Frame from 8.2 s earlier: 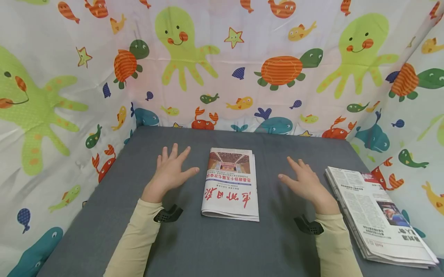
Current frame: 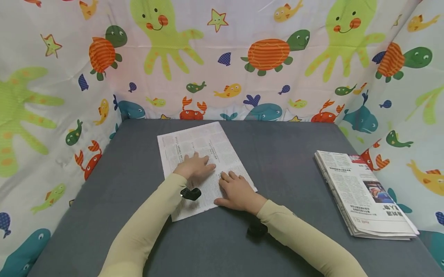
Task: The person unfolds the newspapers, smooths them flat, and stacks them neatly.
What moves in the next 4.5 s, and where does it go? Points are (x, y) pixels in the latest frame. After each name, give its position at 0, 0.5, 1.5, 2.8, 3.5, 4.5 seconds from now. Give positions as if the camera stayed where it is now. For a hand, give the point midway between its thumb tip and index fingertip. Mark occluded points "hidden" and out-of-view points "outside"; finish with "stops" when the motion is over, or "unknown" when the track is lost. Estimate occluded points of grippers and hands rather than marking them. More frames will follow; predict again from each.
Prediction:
newspaper with red masthead: (204, 165) (211, 159) stops
left hand: (214, 160) (222, 158) (221, 158) (166, 182) (167, 182) (170, 183)
right hand: (219, 190) (217, 189) (218, 189) (169, 188) (171, 186) (174, 179)

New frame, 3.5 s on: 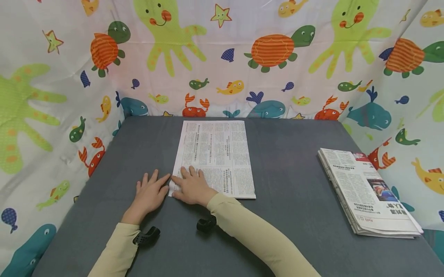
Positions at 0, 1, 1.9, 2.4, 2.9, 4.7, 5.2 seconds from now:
newspaper with red masthead: (213, 157) (213, 156) (213, 156) (213, 157) (210, 157) (247, 154) (232, 156)
left hand: (171, 179) (174, 180) (171, 178) (174, 181) (181, 182) (202, 180) (184, 179)
right hand: (174, 183) (177, 176) (179, 182) (185, 167) (205, 144) unknown

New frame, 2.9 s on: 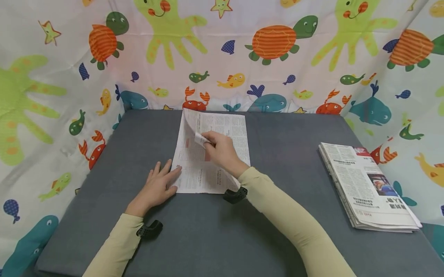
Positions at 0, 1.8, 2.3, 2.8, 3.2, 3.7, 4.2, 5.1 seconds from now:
newspaper with red masthead: (210, 151) (247, 149) (231, 151) (219, 152) stops
left hand: (181, 176) (201, 174) (184, 173) (174, 173) (176, 172) (208, 157) (214, 152) (178, 152)

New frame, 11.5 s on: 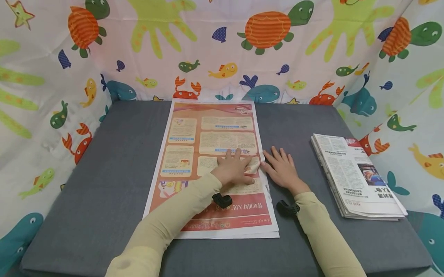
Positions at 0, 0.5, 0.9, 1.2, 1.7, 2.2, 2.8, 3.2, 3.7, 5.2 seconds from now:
newspaper with red masthead: (212, 158) (211, 158) (212, 158) (212, 158) (214, 159) (191, 159) (194, 157) stops
left hand: (255, 167) (252, 163) (247, 156) (241, 151) (190, 120) (119, 137) (109, 160) (105, 159) (69, 134) (194, 145)
right hand: (264, 156) (264, 159) (263, 160) (263, 160) (278, 160) (291, 161) (295, 161) (296, 162) (296, 156) (207, 149)

